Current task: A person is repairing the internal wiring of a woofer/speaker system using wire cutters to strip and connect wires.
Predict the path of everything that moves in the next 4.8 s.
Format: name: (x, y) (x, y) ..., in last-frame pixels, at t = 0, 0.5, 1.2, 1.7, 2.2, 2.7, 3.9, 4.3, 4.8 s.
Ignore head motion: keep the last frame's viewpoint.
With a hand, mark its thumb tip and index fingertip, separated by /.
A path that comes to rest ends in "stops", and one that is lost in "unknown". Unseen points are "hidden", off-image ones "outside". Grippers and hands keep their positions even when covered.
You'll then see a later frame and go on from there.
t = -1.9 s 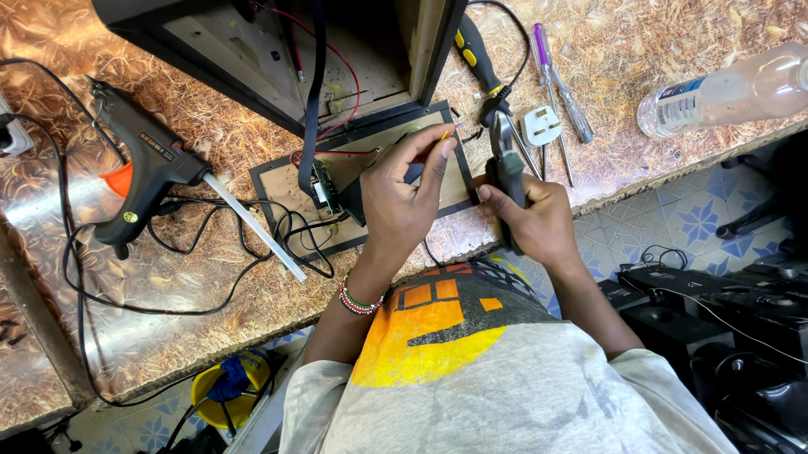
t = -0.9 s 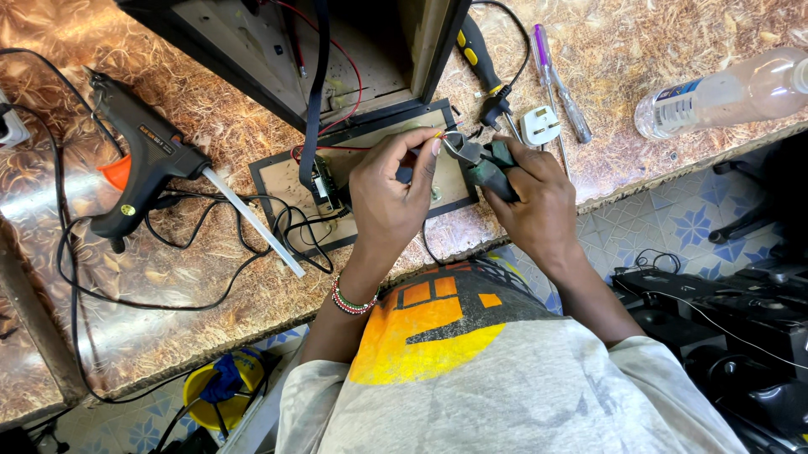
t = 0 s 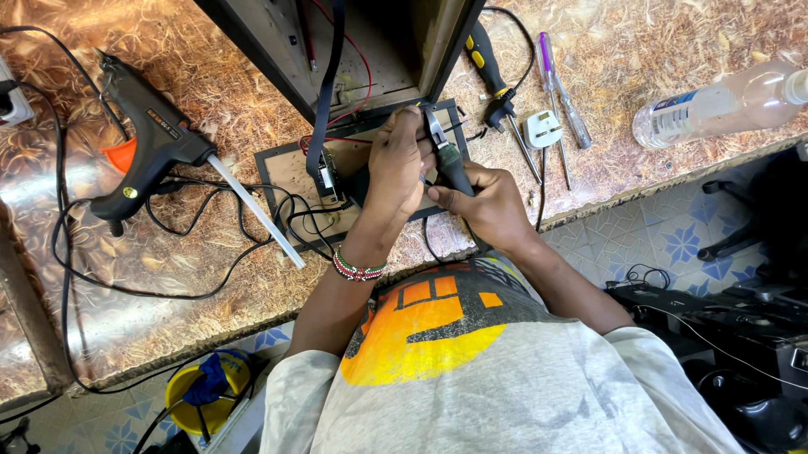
green-handled wire cutters: (449, 159) (468, 158) (485, 162) (468, 170) (472, 149) (527, 134) (512, 144) (501, 153) (505, 150)
thin yellow wires: (414, 111) (411, 109) (438, 126) (429, 120) (420, 112) (473, 125) (464, 130) (468, 130) (459, 134)
left hand: (423, 109)/(409, 132) (408, 111)/(400, 136) (435, 127)/(444, 156) (435, 120)/(429, 140) (413, 105)/(404, 144) (460, 125)/(474, 100) (463, 129)/(465, 117) (464, 130)/(462, 112) (469, 138)/(460, 112)
right hand: (433, 193)/(446, 204) (443, 186)/(450, 205) (473, 175)/(494, 168) (445, 189)/(464, 197) (446, 174)/(450, 195) (495, 155)/(500, 168) (489, 162)/(493, 170) (474, 167)/(489, 177) (477, 166)/(494, 178)

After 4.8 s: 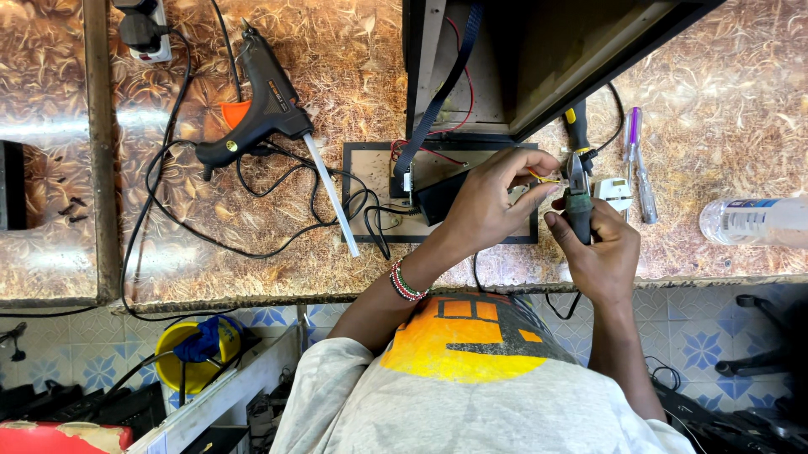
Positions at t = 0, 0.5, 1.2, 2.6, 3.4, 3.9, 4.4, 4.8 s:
green-handled wire cutters: (578, 204) (567, 203) (569, 201) (533, 203) (537, 204) stops
thin yellow wires: (545, 178) (544, 164) (537, 166) (506, 153) stops
left hand: (554, 184)/(552, 159) (535, 167)/(545, 159) (527, 163)/(536, 164) (509, 156)/(498, 180) (512, 157)/(511, 186) (512, 154)/(513, 189) (512, 158)/(510, 189) (513, 161)/(508, 188)
right hand: (547, 212)/(559, 227) (550, 208)/(568, 219) (558, 205)/(573, 205) (514, 215)/(538, 222) (524, 220)/(544, 227) (530, 221)/(548, 228) (530, 219)/(551, 222) (523, 220)/(544, 226)

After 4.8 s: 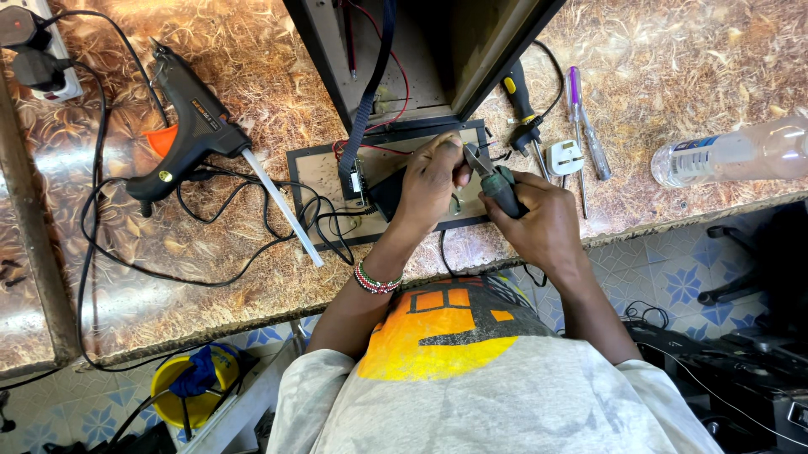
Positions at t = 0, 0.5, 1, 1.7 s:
green-handled wire cutters: (496, 184) (499, 182) (499, 172) (515, 178)
left hand: (459, 143)/(459, 172) (461, 143)/(457, 172) (447, 128)/(433, 154) (442, 130)/(468, 128)
right hand: (482, 200)/(504, 202) (489, 197)/(509, 204) (472, 189)/(473, 211) (505, 201)/(524, 189)

